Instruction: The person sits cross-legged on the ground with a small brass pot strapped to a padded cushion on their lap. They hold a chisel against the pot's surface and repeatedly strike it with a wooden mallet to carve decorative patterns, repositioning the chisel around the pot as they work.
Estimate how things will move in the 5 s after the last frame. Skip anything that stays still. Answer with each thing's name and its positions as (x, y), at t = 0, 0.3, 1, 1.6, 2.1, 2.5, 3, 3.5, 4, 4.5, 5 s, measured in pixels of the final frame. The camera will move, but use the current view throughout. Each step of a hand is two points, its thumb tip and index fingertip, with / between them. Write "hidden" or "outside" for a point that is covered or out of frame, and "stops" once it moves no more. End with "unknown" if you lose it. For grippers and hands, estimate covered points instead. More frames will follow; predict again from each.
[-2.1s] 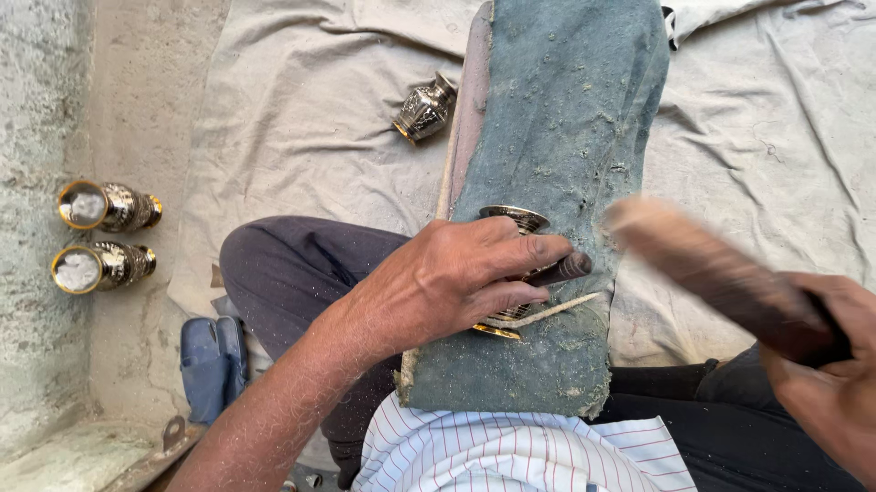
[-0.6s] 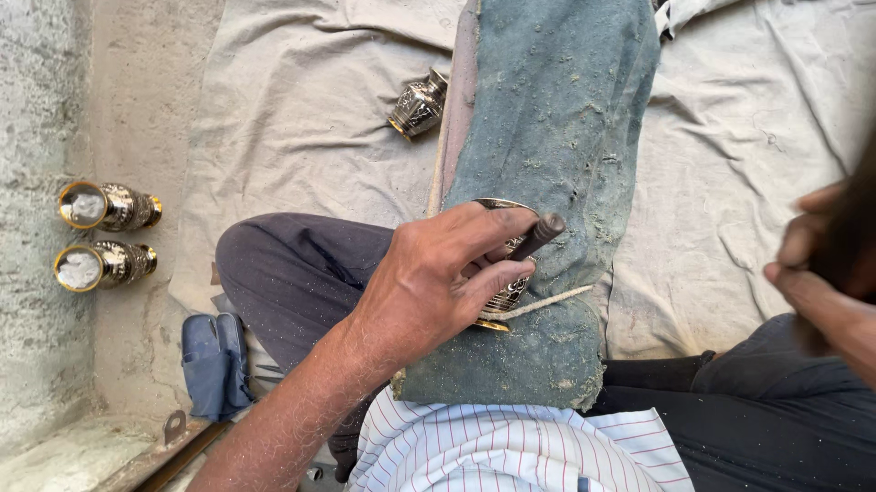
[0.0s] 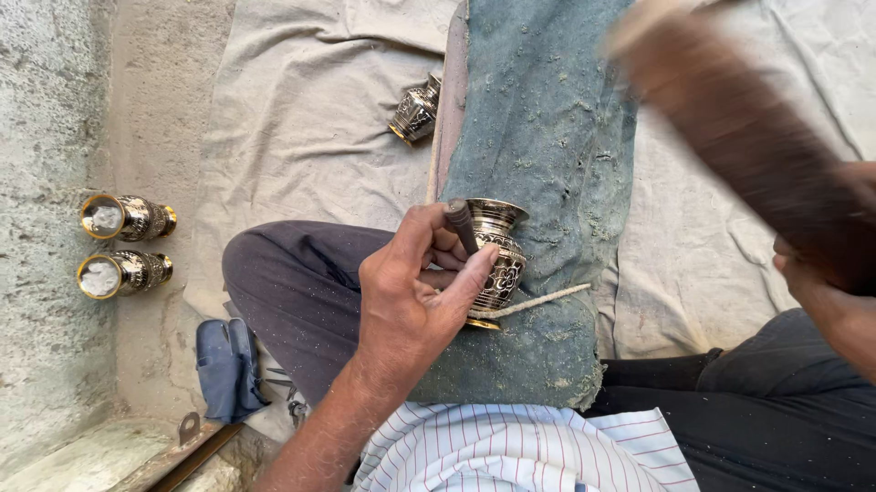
wooden mallet stick: (753, 144) (651, 162) (627, 122) (591, 177) (621, 121) (594, 147) (620, 137) (587, 207) (605, 146) (698, 129) (648, 211)
dark metal chisel: (464, 228) (464, 235) (471, 230) (483, 233) (490, 234) (498, 233) (504, 235) (510, 243) (516, 238) (475, 213) (486, 216)
left hand: (490, 251)/(470, 215) (490, 259)/(463, 212) (492, 257)/(471, 206) (499, 265)/(481, 208) (505, 269)/(491, 208) (506, 268)/(493, 210) (507, 271)/(499, 211) (513, 275)/(509, 215) (514, 274)/(515, 218) (503, 244)/(484, 188) (499, 248)/(488, 186)
right hand: (770, 248)/(788, 217) (762, 214)/(769, 174) (771, 177)/(759, 139) (717, 227)/(703, 176) (704, 241)/(683, 185) (698, 238)/(685, 176) (686, 246)/(677, 194) (678, 255)/(670, 189) (685, 246)/(684, 201) (725, 224)/(729, 189) (752, 243)/(743, 198)

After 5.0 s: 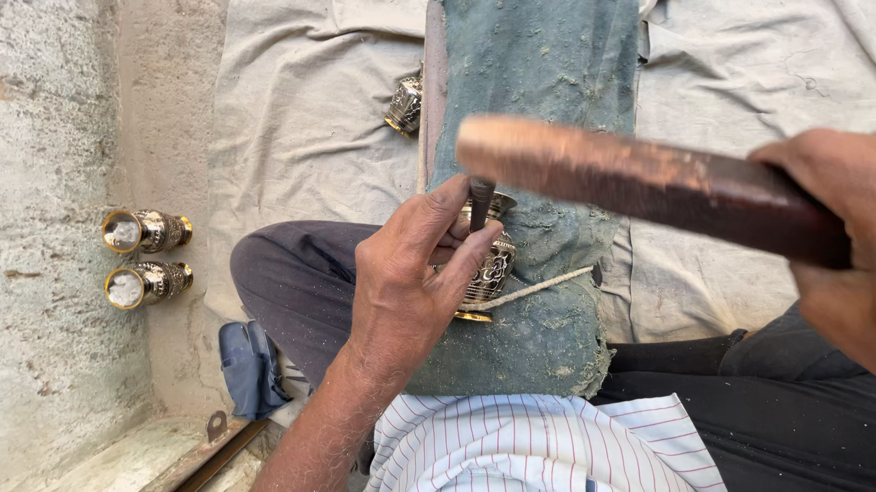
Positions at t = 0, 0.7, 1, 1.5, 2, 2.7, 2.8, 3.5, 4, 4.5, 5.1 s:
wooden mallet stick: (657, 186) (633, 134) (730, 105) (856, 149) (866, 131) (843, 142) (698, 225) (764, 199) (870, 230) (770, 250) (848, 247)
dark metal chisel: (479, 205) (499, 204) (504, 203) (514, 210) (517, 210) (529, 218) (529, 221) (538, 224) (533, 187) (558, 217) (566, 218)
left hand: (496, 236)/(478, 174) (508, 241)/(494, 177) (513, 249)/(504, 177) (514, 251)/(509, 185) (516, 253)/(516, 190) (519, 257)/(531, 193) (519, 258)/(534, 195) (522, 262)/(544, 191) (529, 233)/(522, 190) (538, 249)/(564, 190) (543, 255)/(577, 192)
right hand: (773, 213)/(761, 164) (740, 217)/(724, 171) (723, 223)/(710, 159) (789, 248)/(803, 243) (782, 237)/(774, 209) (760, 280)/(761, 239) (763, 282)/(767, 231) (787, 272)/(803, 257) (782, 296)/(825, 227) (683, 358)/(703, 302) (718, 364)/(744, 325)

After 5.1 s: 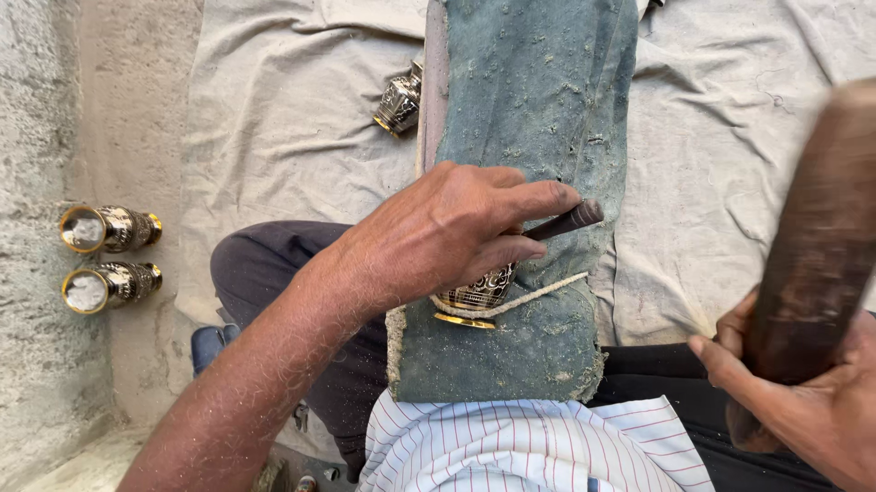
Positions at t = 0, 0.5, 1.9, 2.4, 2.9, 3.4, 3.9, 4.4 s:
wooden mallet stick: (814, 253) (729, 300) (820, 431) (830, 424) (703, 377) (791, 398) (801, 281) (654, 268)
dark metal chisel: (563, 223) (571, 235) (584, 270) (592, 280) (590, 283) (604, 249) (577, 213) (545, 223)
left hand: (539, 260)/(573, 197) (539, 269)/(586, 209) (544, 301)/(617, 250) (551, 304)/(623, 265) (551, 309)/(617, 271) (571, 283)/(637, 230) (560, 248)/(577, 194) (526, 255)/(552, 208)
right hand: (696, 363)/(719, 325) (693, 371)/(733, 350) (699, 428)/(739, 411) (695, 433)/(737, 415) (709, 422)/(720, 410) (687, 378)/(723, 367) (693, 364)/(722, 319) (655, 353)/(692, 312)

